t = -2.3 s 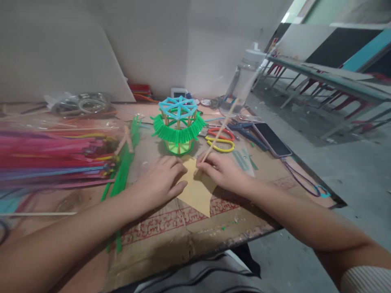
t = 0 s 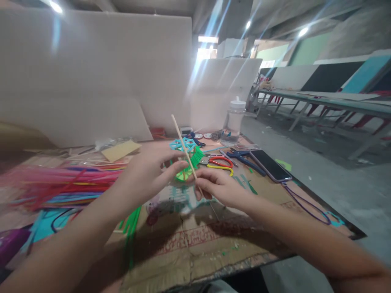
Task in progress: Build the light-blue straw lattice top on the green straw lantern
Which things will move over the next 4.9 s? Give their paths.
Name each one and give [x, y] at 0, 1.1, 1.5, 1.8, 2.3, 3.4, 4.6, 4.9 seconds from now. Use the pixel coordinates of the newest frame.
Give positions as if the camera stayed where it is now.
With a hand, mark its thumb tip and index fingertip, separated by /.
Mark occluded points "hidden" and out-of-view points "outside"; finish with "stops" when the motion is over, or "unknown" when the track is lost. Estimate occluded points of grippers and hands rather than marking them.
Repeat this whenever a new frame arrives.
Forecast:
long wooden skewer: [187, 155] [189, 106] [188, 108] [188, 108] [188, 106] [185, 109] stops
left hand: [185, 161]/[184, 163] [182, 139]/[184, 142] [185, 141]/[185, 145] [184, 141]/[185, 146] [184, 142]/[184, 147] [182, 128]/[182, 130] [183, 133]/[183, 136] [182, 135]/[182, 138]
right hand: [192, 180]/[189, 186] [182, 129]/[184, 134] [182, 130]/[183, 136] [182, 131]/[183, 136] [182, 133]/[183, 138] [183, 133]/[180, 137] [183, 128]/[182, 130] [183, 129]/[182, 130]

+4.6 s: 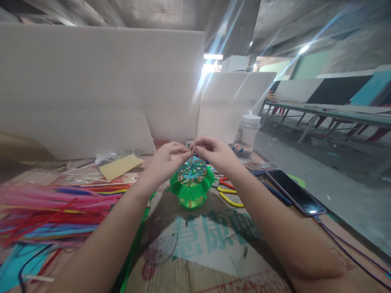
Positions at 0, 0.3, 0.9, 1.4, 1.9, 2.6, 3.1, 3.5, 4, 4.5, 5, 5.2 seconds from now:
long wooden skewer: [197, 126] [196, 126] [197, 128] [195, 129] [192, 125] [193, 125] [194, 125] [193, 125] [192, 126] [210, 149] [252, 213] [236, 198]
left hand: [193, 153]/[192, 155] [191, 155]/[191, 157] [188, 156]/[188, 159] [194, 160]/[196, 161] [195, 161]/[195, 167] [196, 161]/[194, 167] [196, 161]/[194, 166] [195, 161]/[195, 166] [195, 161]/[194, 165] [169, 173]/[159, 182] [245, 264]/[234, 236] [218, 246]/[220, 236]
right hand: [193, 148]/[191, 150] [193, 149]/[191, 149] [193, 147]/[192, 148] [193, 148]/[191, 148] [193, 149]/[191, 150] [191, 155]/[192, 153] [192, 155]/[193, 153] [192, 156]/[192, 153] [190, 155]/[192, 153] [214, 149]/[214, 151] [251, 177]/[231, 175] [238, 200]/[235, 194]

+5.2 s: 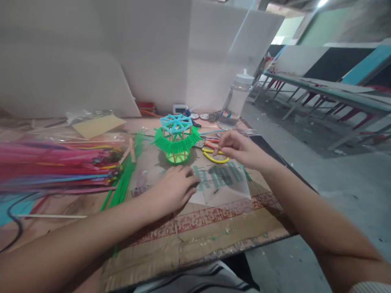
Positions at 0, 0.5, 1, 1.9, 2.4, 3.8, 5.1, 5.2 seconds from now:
long wooden skewer: [217, 151] [211, 163] [205, 165] [207, 168] [207, 166] [209, 167] [213, 159] [215, 153]
left hand: [198, 189]/[200, 183] [187, 201]/[190, 188] [179, 197]/[184, 188] [183, 189]/[175, 191] [182, 201]/[186, 192] [185, 198]/[185, 193] [183, 173]/[185, 172] [182, 166]/[183, 170]
right hand: [218, 153]/[216, 149] [198, 168]/[195, 169] [194, 168]/[190, 169] [197, 169]/[195, 172] [196, 169]/[193, 173] [197, 172]/[195, 172] [197, 167]/[195, 168] [197, 161]/[194, 162]

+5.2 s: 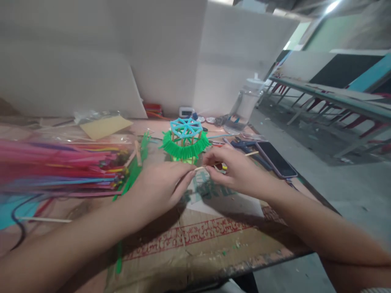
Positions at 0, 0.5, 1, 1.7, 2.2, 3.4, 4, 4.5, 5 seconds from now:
long wooden skewer: [227, 161] [220, 102] [212, 38] hidden hidden [226, 172] [217, 178] [217, 178] [209, 172]
pale purple pen: hidden hidden hidden hidden hidden hidden hidden [247, 176] [219, 181]
left hand: [193, 174]/[192, 177] [180, 105]/[180, 114] [162, 102]/[163, 111] [165, 106]/[166, 115] [166, 106]/[167, 116] [197, 189]/[197, 178] [195, 195]/[194, 191] [184, 164]/[179, 169] [191, 206]/[194, 196]
right hand: [208, 169]/[205, 169] [208, 114]/[207, 121] [194, 108]/[195, 113] [190, 107]/[196, 108] [190, 107]/[196, 108] [207, 174]/[206, 175] [237, 150]/[239, 155] [222, 164]/[221, 165] [204, 172]/[203, 173]

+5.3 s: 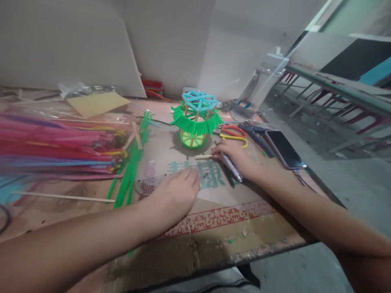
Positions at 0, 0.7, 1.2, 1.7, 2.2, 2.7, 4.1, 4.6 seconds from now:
long wooden skewer: [220, 156] [215, 161] [213, 160] [214, 160] [214, 160] [214, 160] [213, 161] [218, 160]
pale purple pen: [230, 165] [223, 173] stops
left hand: [194, 188]/[198, 179] [182, 197]/[199, 184] [187, 197]/[198, 183] [188, 198]/[199, 183] [188, 199]/[198, 184] [188, 199]/[198, 183] [187, 198]/[198, 184] [180, 194]/[196, 184]
right hand: [213, 155]/[212, 158] [208, 164]/[202, 166] stops

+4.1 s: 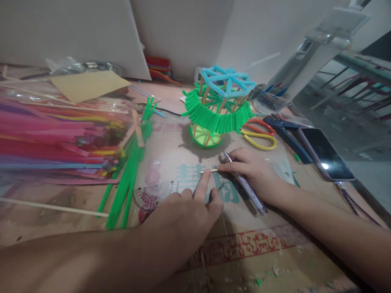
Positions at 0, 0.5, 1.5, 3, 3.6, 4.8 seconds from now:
long wooden skewer: [234, 166] [240, 166] [244, 166] [325, 54] outside [318, 169]
pale purple pen: [245, 183] [245, 182] [287, 186] [245, 172] stops
left hand: [198, 211]/[212, 193] [190, 205]/[210, 193] [186, 210]/[209, 194] [235, 131]/[224, 137] [214, 33]/[205, 43] [209, 161]/[200, 165]
right hand: [226, 172]/[216, 170] [226, 170]/[217, 171] [248, 173]/[236, 174] [268, 136]/[249, 128] outside/[264, 16] [283, 147]/[250, 146]

